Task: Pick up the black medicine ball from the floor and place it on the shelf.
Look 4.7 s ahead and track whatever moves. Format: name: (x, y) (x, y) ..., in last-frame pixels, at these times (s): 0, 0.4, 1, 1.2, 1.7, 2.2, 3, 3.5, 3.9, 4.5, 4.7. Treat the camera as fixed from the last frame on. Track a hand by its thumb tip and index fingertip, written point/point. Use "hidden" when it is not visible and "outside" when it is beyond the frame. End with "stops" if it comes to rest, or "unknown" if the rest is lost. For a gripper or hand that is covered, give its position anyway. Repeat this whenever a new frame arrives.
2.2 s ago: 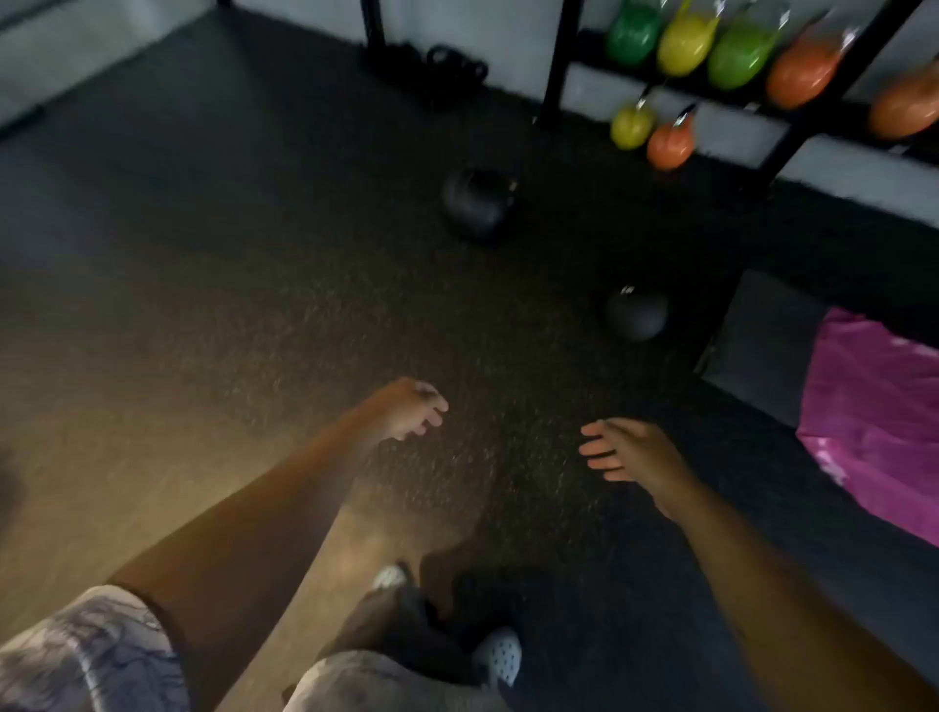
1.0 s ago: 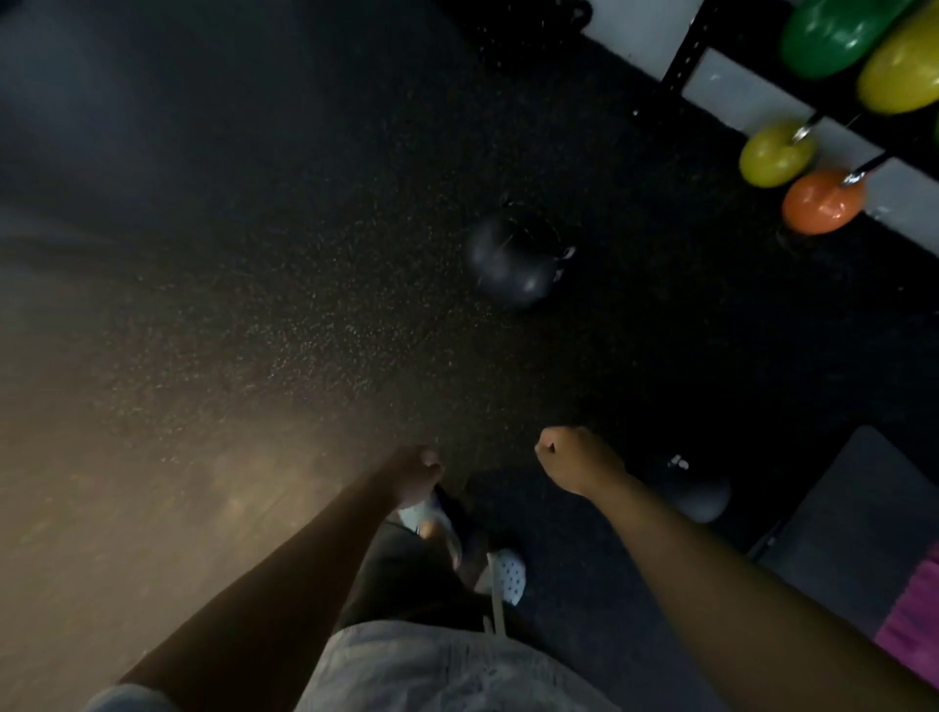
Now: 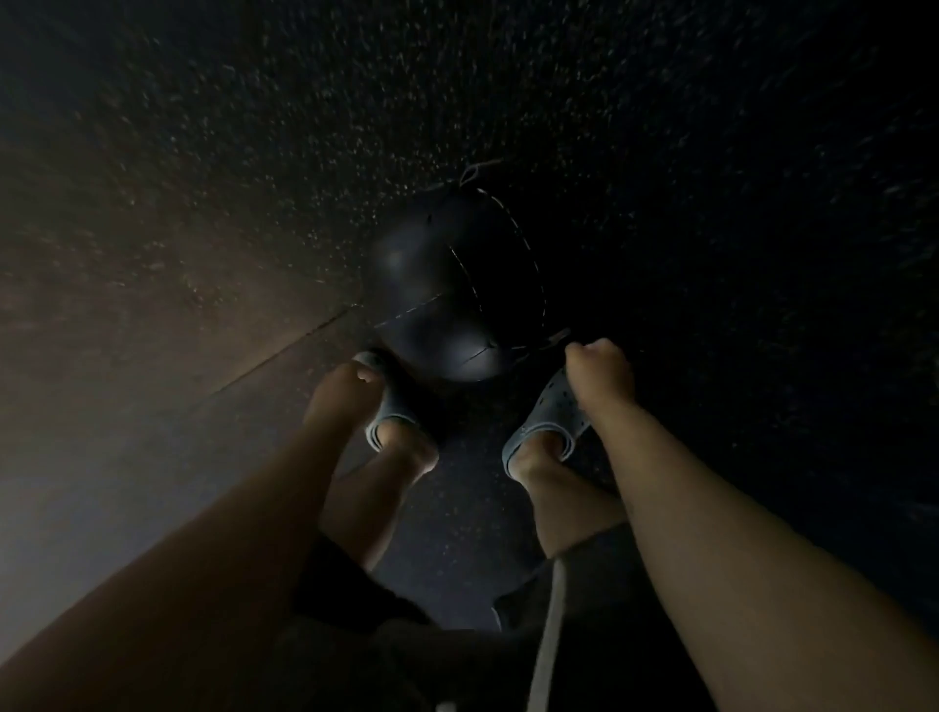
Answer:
black stitched 2kg medicine ball: (464, 282) (463, 277) (612, 180) hidden hidden hidden hidden hidden hidden hidden hidden
left hand: (372, 382)/(377, 396) (363, 260)/(393, 273) (394, 51)/(456, 83) unknown
right hand: (573, 351)/(573, 366) (560, 245)/(538, 276) (879, 134)/(788, 139) unknown

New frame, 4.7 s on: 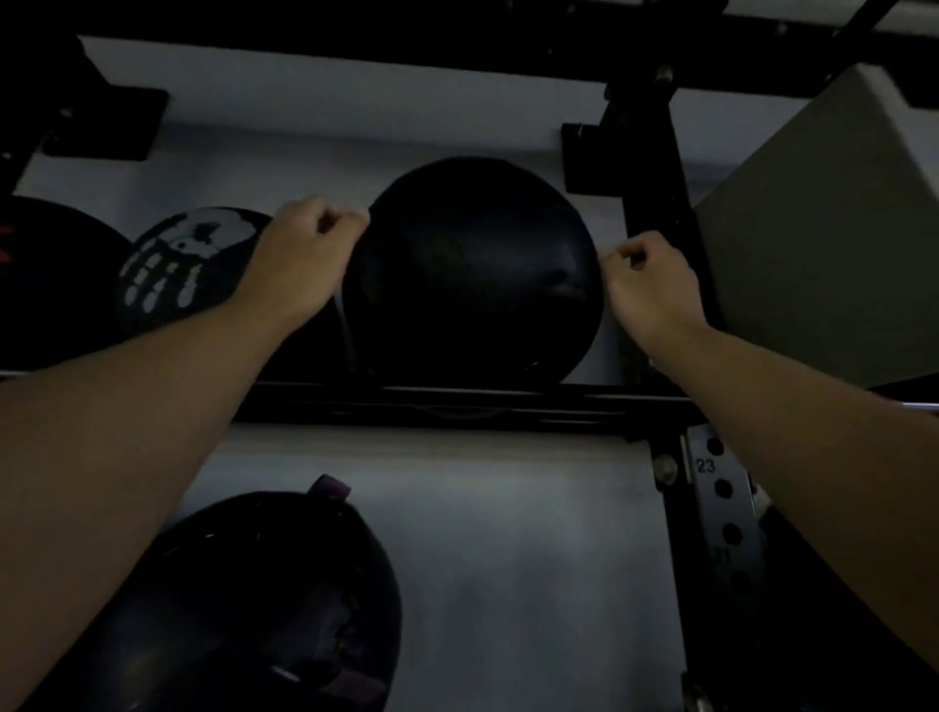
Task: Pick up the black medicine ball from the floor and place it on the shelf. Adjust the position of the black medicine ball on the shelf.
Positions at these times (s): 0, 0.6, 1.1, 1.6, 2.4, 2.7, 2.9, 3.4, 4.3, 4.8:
large black medicine ball: (472, 276) (481, 274) (481, 277) (505, 214) (635, 485) (612, 561) (591, 611) (560, 641) (567, 634) hidden
left hand: (370, 204)/(366, 229) (408, 202)/(375, 221) (395, 205)/(378, 215) (327, 101)/(405, 152) (363, 406)/(443, 405) (380, 503)/(442, 497) (396, 549)/(446, 544) (472, 519)/(460, 508) (505, 605)/(462, 541) unknown
right hand: (604, 244)/(605, 257) (593, 240)/(554, 269) (602, 244)/(554, 261) (705, 154)/(617, 186) outside/(839, 428) (912, 501)/(788, 491) (829, 541)/(756, 520) (655, 505)/(632, 493) (691, 598)/(688, 542) unknown

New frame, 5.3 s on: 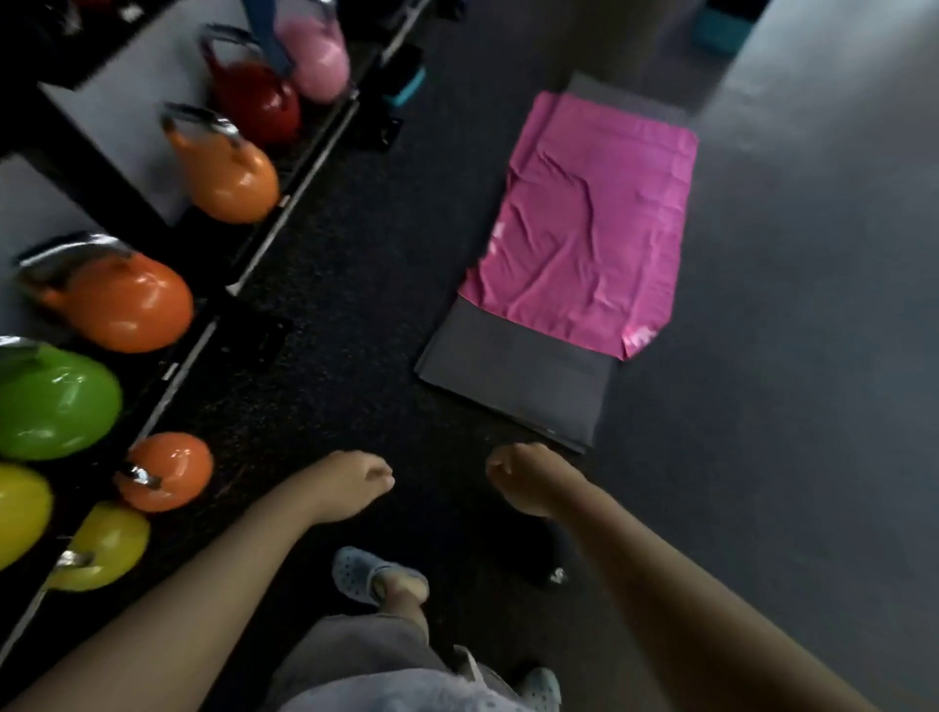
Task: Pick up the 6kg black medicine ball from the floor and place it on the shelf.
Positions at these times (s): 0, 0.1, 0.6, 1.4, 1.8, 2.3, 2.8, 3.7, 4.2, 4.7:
small black 6kg medicine ball: (537, 549) (537, 549) (537, 549) (548, 540) (548, 537) (566, 398) hidden hidden hidden hidden
left hand: (393, 474)/(391, 467) (461, 508)/(454, 496) (614, 589)/(602, 571) (520, 520)/(511, 535) (519, 510)/(535, 524) (510, 367)/(549, 370) unknown
right hand: (500, 464)/(493, 474) (559, 501)/(547, 508) (678, 595)/(667, 601) (593, 529)/(592, 542) (593, 515)/(576, 525) (630, 348)/(600, 365) unknown

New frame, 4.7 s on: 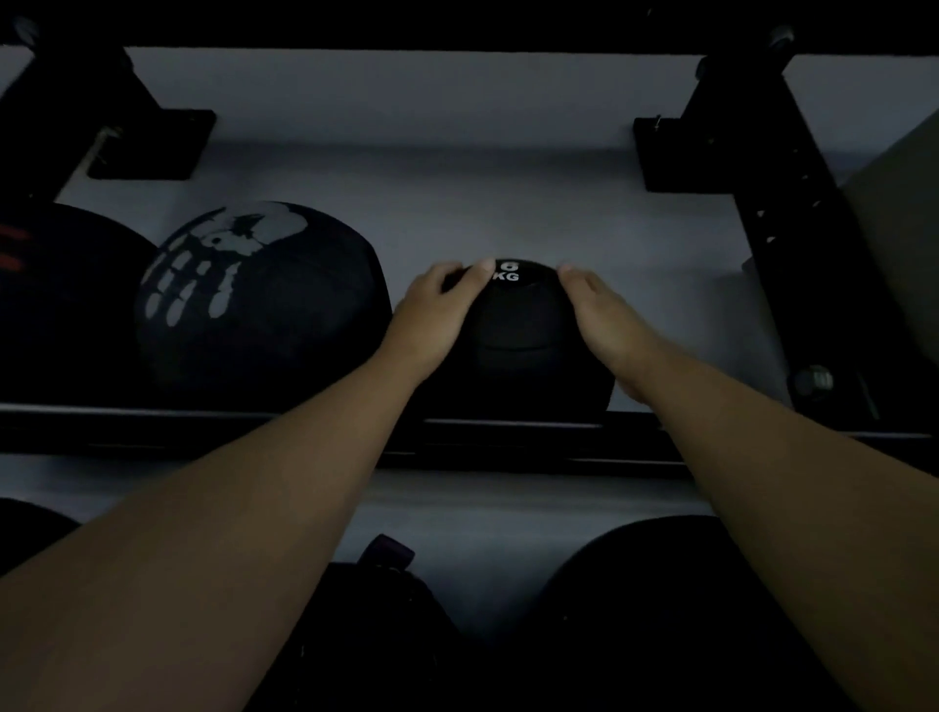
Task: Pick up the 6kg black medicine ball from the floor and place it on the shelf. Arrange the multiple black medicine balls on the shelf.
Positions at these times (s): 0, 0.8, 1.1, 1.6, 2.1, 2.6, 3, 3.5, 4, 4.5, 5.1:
black stitched 2kg medicine ball: (364, 646) (364, 646) (364, 646) (364, 646) (364, 646) (364, 646) (364, 646) (364, 646) (364, 646) outside outside
large black medicine ball: (675, 624) (675, 624) (675, 624) (675, 624) outside outside outside outside outside outside outside
left hand: (491, 259)/(480, 270) (479, 269)/(459, 266) (502, 345)/(456, 289) (652, 559)/(569, 487) outside/(598, 651) outside/(554, 683) (714, 700)/(566, 622) (719, 711)/(578, 603) (496, 651)/(443, 589) (224, 610)/(227, 573) (217, 552)/(249, 591)
right hand: (563, 262)/(545, 274) (581, 279)/(567, 282) (577, 347)/(589, 309) (751, 544)/(714, 489) (921, 626)/(870, 583) (898, 602)/(843, 562) outside/(903, 618) outside/(890, 594) outside/(895, 616) (387, 697)/(425, 639) (207, 711)/(320, 595)

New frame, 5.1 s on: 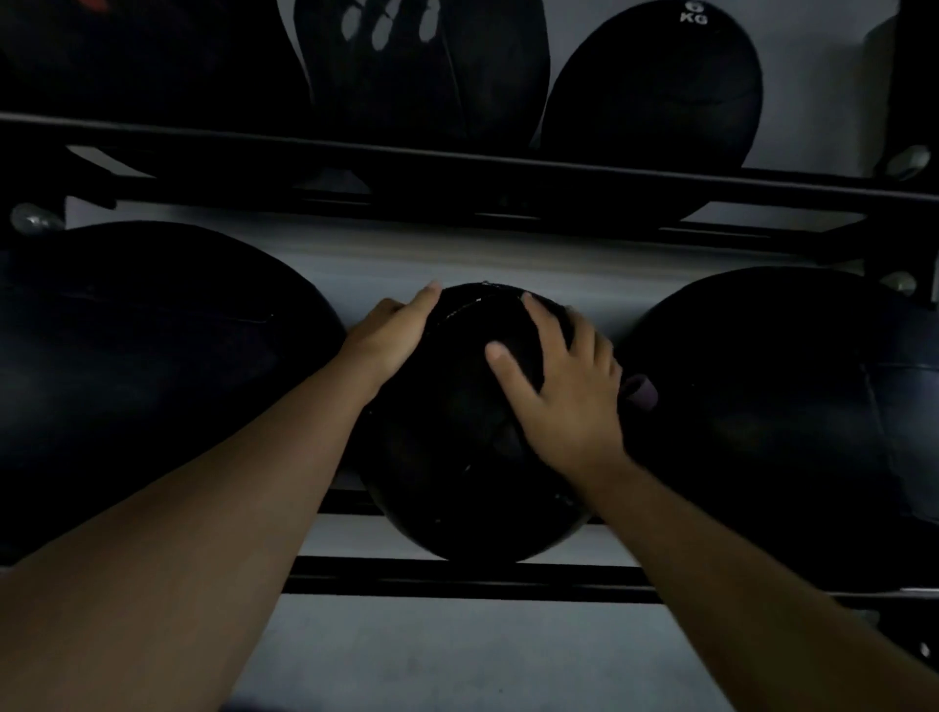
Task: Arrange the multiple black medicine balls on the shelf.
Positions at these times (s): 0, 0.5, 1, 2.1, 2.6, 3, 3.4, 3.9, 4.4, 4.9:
black stitched 2kg medicine ball: (484, 423) (489, 428) (481, 428) (505, 431) (498, 376) stops
large black medicine ball: (154, 367) (154, 367) (154, 367) (154, 367) (154, 367) (107, 393) (61, 395) (36, 395) (537, 180) (537, 180)
left hand: (435, 273)/(428, 314) (443, 353)/(401, 316) (451, 291)/(408, 307) (388, 357)/(374, 307) (12, 216)/outside outside/(43, 251) outside (18, 243)/(29, 238) (356, 168)/(365, 159) outside
right hand: (492, 351)/(522, 303) (540, 325)/(538, 299) (520, 297)/(519, 295) (512, 339)/(545, 317) (272, 308)/(311, 288) (119, 284)/(257, 267) (188, 267)/(265, 260) (218, 267)/(277, 255) (494, 159)/(491, 183) outside/(793, 9)

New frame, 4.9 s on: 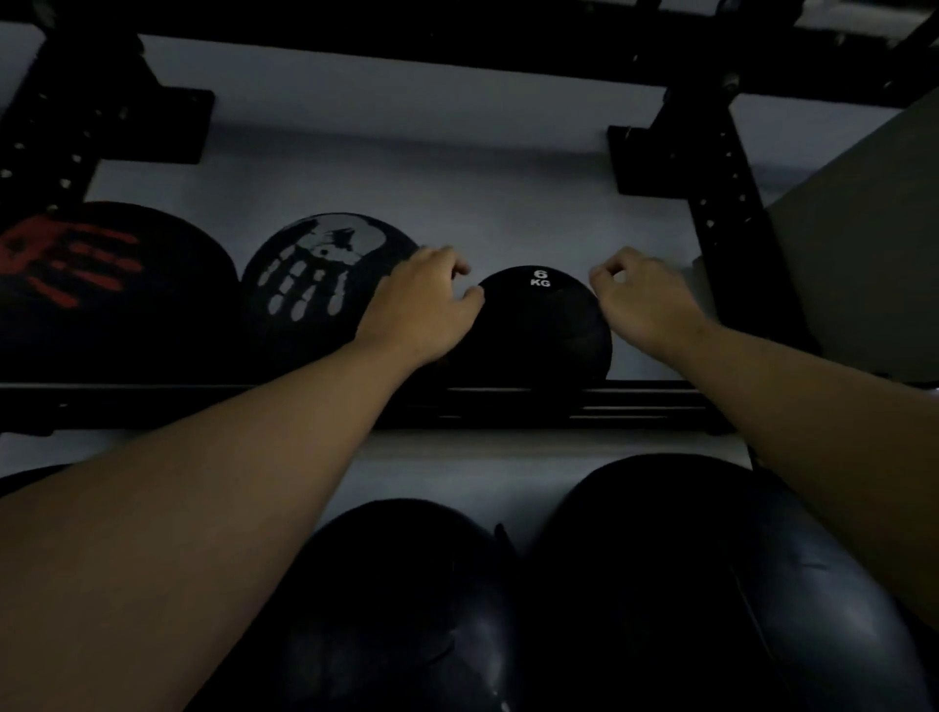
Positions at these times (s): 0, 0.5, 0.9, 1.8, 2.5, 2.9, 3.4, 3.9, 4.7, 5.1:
small black 6kg medicine ball: (531, 330) (533, 332) (534, 330) (528, 329) (552, 310) stops
black ball with white handprint: (326, 294) (326, 294) (326, 294) (326, 294) (324, 303) (324, 303) (277, 299) stops
black ball with red handprint: (114, 294) (114, 294) (114, 294) (114, 294) (114, 294) (114, 294) (114, 294) (131, 296) stops
left hand: (481, 283)/(470, 266) (555, 276)/(522, 264) (540, 270)/(493, 263) (539, 286)/(520, 264) (297, 263)/(284, 230) (300, 267)/(285, 231) (113, 226)/(19, 192) (100, 251)/(42, 226) (85, 222)/(65, 217) (84, 243)/(63, 209)
right hand: (596, 266)/(598, 283) (575, 278)/(597, 299) (563, 271)/(557, 295) (574, 274)/(564, 277) (320, 247)/(341, 222) (329, 249)/(352, 223) (177, 216)/(208, 188) (120, 243)/(171, 231) (126, 245)/(147, 218) (133, 240)/(162, 227)

